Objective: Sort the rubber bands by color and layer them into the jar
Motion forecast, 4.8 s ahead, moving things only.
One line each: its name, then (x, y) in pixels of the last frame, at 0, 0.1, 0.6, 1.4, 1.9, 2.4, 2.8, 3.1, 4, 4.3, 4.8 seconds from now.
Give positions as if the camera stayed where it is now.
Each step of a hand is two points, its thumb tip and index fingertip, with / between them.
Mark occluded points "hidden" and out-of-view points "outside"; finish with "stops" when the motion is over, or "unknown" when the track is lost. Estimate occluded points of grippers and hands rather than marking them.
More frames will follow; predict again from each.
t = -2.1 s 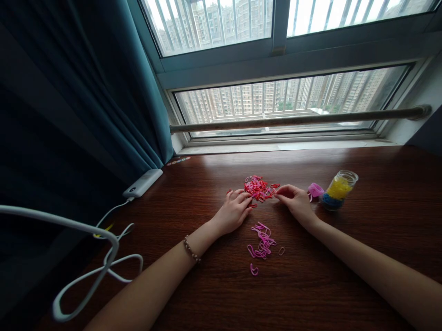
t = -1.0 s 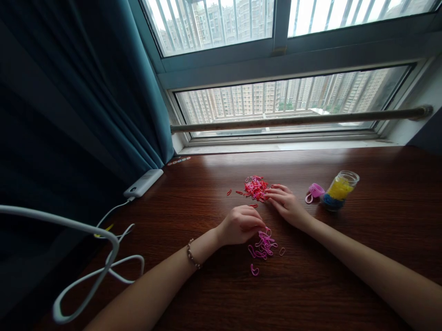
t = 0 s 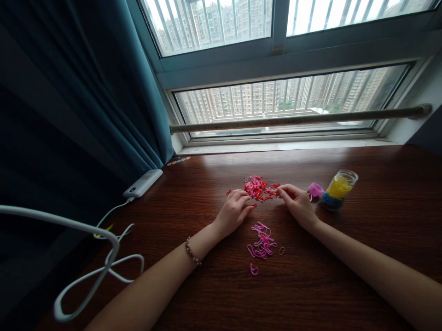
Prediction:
pink rubber band: (275, 192) (276, 193) (268, 196) (279, 248) stops
pink rubber band: hidden hidden hidden hidden hidden (245, 182) (239, 183) (252, 196) hidden hidden hidden
pink rubber band: hidden hidden hidden hidden hidden hidden hidden (276, 187) (259, 222) hidden hidden
left hand: (252, 207)/(253, 201) (248, 204)/(249, 202) (253, 211)/(255, 211) (241, 193)/(241, 183) (247, 187)/(249, 179) (245, 188)/(248, 180) (239, 183)/(237, 184) (254, 198)/(253, 200) (251, 195)/(255, 185) (246, 188)/(250, 183) (240, 181)/(242, 180)
right hand: (279, 190)/(276, 193) (279, 192)/(277, 200) (271, 200)/(265, 207) (267, 207)/(265, 215) (271, 194)/(265, 191) (285, 181)/(277, 181) (269, 200)/(264, 210) (279, 188)/(275, 189) (265, 212)/(267, 227) (275, 190)/(270, 200) (257, 190)/(249, 181)

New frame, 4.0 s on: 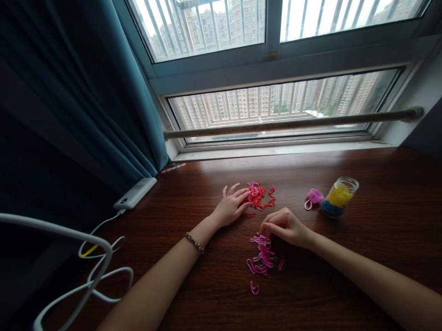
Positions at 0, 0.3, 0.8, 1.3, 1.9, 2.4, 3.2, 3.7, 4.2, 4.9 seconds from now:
pile of red and pink rubber bands: (258, 195) (258, 195) (249, 196) (245, 195) (249, 197) stops
small bunch of pink rubber bands: hidden (245, 194) (239, 191) (234, 189) (261, 235) (260, 233) hidden hidden hidden hidden
pale pink rubber band: hidden hidden hidden hidden hidden hidden (260, 191) (243, 255) stops
pink rubber band: hidden hidden hidden hidden hidden hidden (240, 199) (238, 197) (256, 230) (268, 246)
left hand: (249, 204)/(254, 193) (245, 197)/(248, 192) (238, 190)/(240, 188) (236, 188)/(236, 188) (261, 234)/(266, 236) (254, 230)/(263, 234) (239, 202)/(238, 202) (237, 197)/(237, 196) (254, 227)/(258, 227) (265, 255)/(270, 254)
right hand: (265, 225)/(267, 241) (274, 200)/(269, 209) (256, 199)/(247, 190) (253, 207)/(243, 203) (260, 192)/(253, 192) (256, 199)/(249, 197) (261, 192)/(261, 191) (254, 205)/(252, 217) (254, 206)/(248, 207) (256, 205)/(251, 205)

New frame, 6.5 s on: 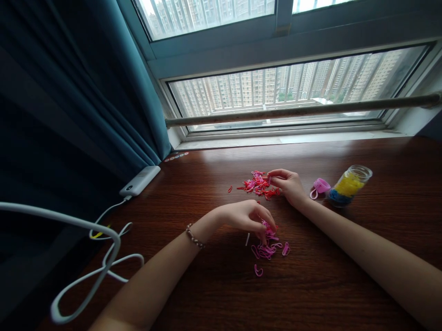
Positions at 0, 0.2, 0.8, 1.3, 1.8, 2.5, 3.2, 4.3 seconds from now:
pink rubber band: hidden hidden (270, 224) (230, 227) stops
pink rubber band: hidden hidden hidden hidden hidden hidden (264, 183) (264, 231)
left hand: (272, 234)/(281, 236) (273, 231)/(278, 233) (269, 222)/(274, 224) (256, 190)/(257, 192) (237, 181)/(236, 176) (246, 188)/(246, 188) (243, 181)/(243, 177) (243, 181)/(243, 179)
right hand: (270, 179)/(269, 175) (270, 179)/(270, 174) (270, 179)/(269, 175) (268, 183)/(264, 180) (260, 194)/(254, 196) (270, 185)/(263, 185) (267, 185)/(260, 185) (265, 221)/(261, 223)

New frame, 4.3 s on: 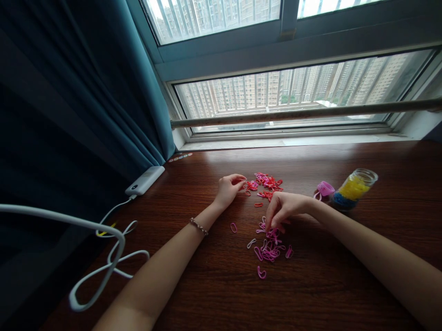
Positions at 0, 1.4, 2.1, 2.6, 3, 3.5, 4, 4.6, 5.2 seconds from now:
pink rubber band: hidden hidden (271, 179) (264, 217) (266, 228) hidden hidden hidden hidden
pink rubber band: hidden hidden hidden hidden (248, 183) (270, 227) hidden hidden hidden
left hand: (247, 182)/(246, 180) (248, 190)/(252, 184) (249, 192)/(249, 193) (247, 185)/(248, 186) (246, 184)/(250, 184) (269, 230)/(273, 228) (252, 191)/(257, 189) (251, 193)/(256, 191) (250, 190)/(254, 191)
right hand: (269, 222)/(265, 224) (273, 179)/(270, 178) (271, 180)/(271, 179) (265, 216)/(266, 214) (269, 226)/(264, 226) (273, 183)/(266, 182) (275, 179)/(269, 179) (280, 171)/(273, 175) (277, 183)/(278, 181)

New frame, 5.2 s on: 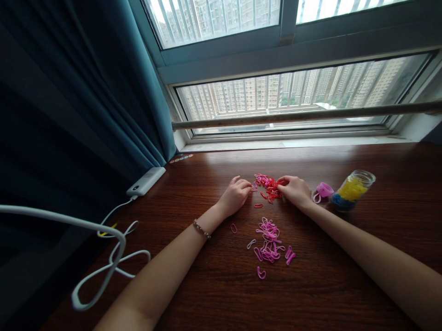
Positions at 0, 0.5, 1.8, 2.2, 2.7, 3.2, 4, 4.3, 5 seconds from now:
pink rubber band: hidden hidden hidden hidden (245, 185) (266, 221) hidden hidden hidden
pink rubber band: hidden hidden hidden hidden hidden hidden (243, 186) (252, 187) (261, 211)
left hand: (251, 191)/(254, 192) (251, 186)/(251, 185) (245, 192)/(253, 191) (246, 189)/(248, 188) (246, 185)/(246, 186) (268, 220)/(268, 220) (243, 189)/(241, 190) (253, 188)/(251, 189) (261, 210)/(262, 211)
right hand: (277, 184)/(278, 183) (277, 176)/(279, 171) (258, 202)/(253, 192) (259, 202)/(253, 196) (263, 196)/(254, 193) (275, 178)/(266, 180) (261, 196)/(257, 204) (260, 199)/(255, 193) (272, 184)/(270, 202)

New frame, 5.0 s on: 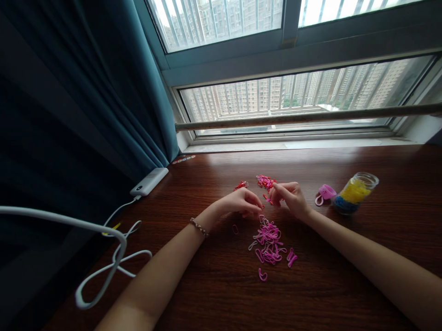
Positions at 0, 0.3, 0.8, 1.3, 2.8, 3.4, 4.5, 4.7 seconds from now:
small bunch of pink rubber bands: hidden hidden hidden (264, 186) (277, 177) (262, 220) hidden hidden
left hand: (262, 211)/(264, 212) (251, 187)/(254, 183) (259, 194)/(261, 181) (256, 194)/(262, 189) (272, 208)/(274, 211) (255, 191)/(262, 184) (261, 198)/(265, 192) (257, 192)/(256, 190)
right hand: (274, 185)/(271, 204) (266, 193)/(262, 204) (267, 188)/(260, 185) (268, 189)/(262, 189) (278, 178)/(277, 178) (271, 212)/(263, 210) (287, 183)/(277, 182) (289, 183)/(278, 179)

